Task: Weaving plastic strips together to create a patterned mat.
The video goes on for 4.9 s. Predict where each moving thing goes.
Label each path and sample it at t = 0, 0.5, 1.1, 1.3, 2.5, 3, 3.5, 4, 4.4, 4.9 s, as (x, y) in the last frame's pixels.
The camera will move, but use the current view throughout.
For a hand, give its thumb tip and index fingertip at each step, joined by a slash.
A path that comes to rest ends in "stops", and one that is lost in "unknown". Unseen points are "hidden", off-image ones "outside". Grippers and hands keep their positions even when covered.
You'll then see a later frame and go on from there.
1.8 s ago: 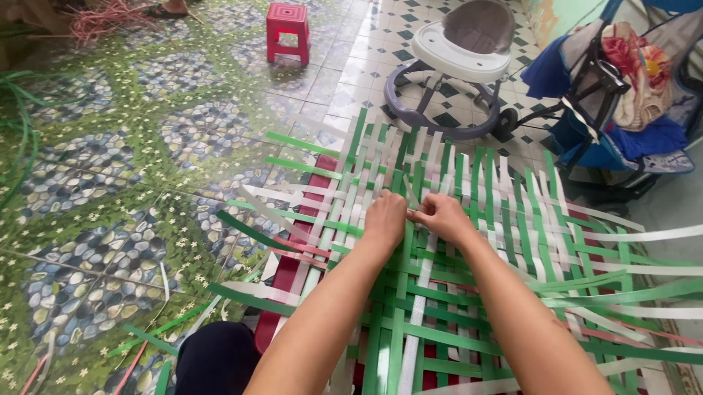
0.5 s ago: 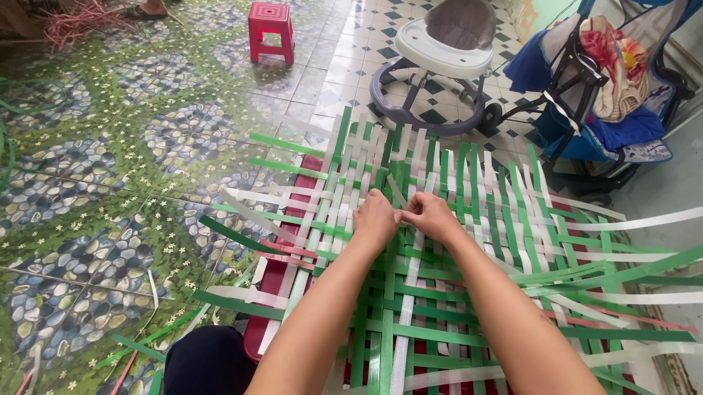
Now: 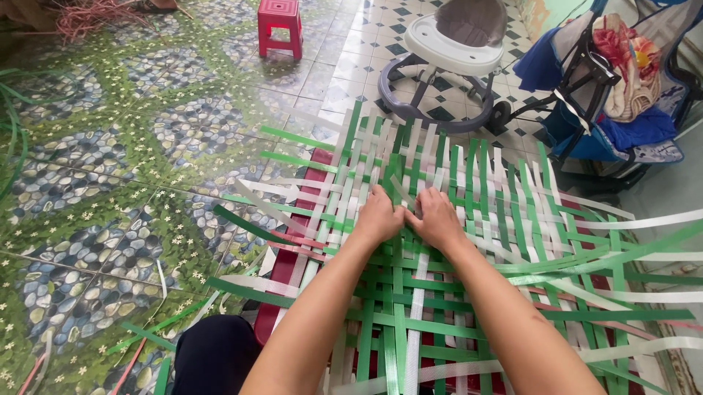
translucent white plastic strip: (428, 222) (429, 221) (437, 226) (436, 224) (434, 228) (439, 233) (437, 236) stops
left hand: (398, 208)/(382, 195) (398, 221)/(387, 198) (403, 225)/(387, 206) (399, 232)/(396, 219) (399, 283)/(400, 248) (401, 280)/(400, 249) (399, 276)/(398, 256) stops
right hand: (400, 211)/(420, 207) (397, 207)/(420, 208) (407, 209)/(410, 205) (407, 208)/(408, 204) (409, 224)/(413, 218) (415, 233)/(415, 223) (408, 236)/(409, 229) (414, 239)/(416, 226) (407, 237)/(410, 229) (409, 241)/(411, 232)

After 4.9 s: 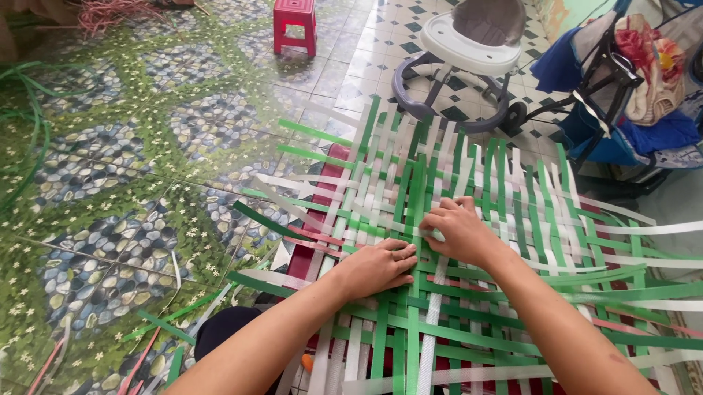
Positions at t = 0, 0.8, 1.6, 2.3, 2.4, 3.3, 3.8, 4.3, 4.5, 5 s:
bright white textured plastic strip: (439, 272) (439, 272) (439, 272) (439, 272) (439, 272) (439, 274) (432, 273) (427, 274) stops
left hand: (415, 277)/(417, 260) (415, 278)/(416, 260) (418, 285)/(409, 223) (417, 282)/(405, 227) (418, 284)/(405, 229) (419, 283)/(407, 233) (418, 282)/(406, 232) (417, 282)/(406, 232) (417, 283)/(412, 231) (415, 281)/(396, 211)
right hand: (428, 240)/(430, 232) (429, 242)/(431, 235) (450, 269)/(458, 237) (454, 262)/(455, 235) (454, 262)/(456, 230) (442, 281)/(444, 229) (432, 277)/(437, 229) (426, 278)/(432, 227) (426, 280)/(431, 228) (430, 278)/(440, 236)

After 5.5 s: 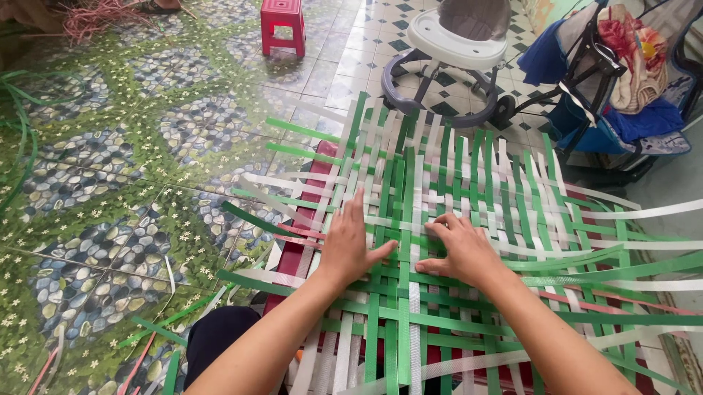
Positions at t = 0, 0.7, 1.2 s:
left hand: (394, 241)/(361, 186) (387, 243)/(383, 214) (398, 302)/(387, 232)

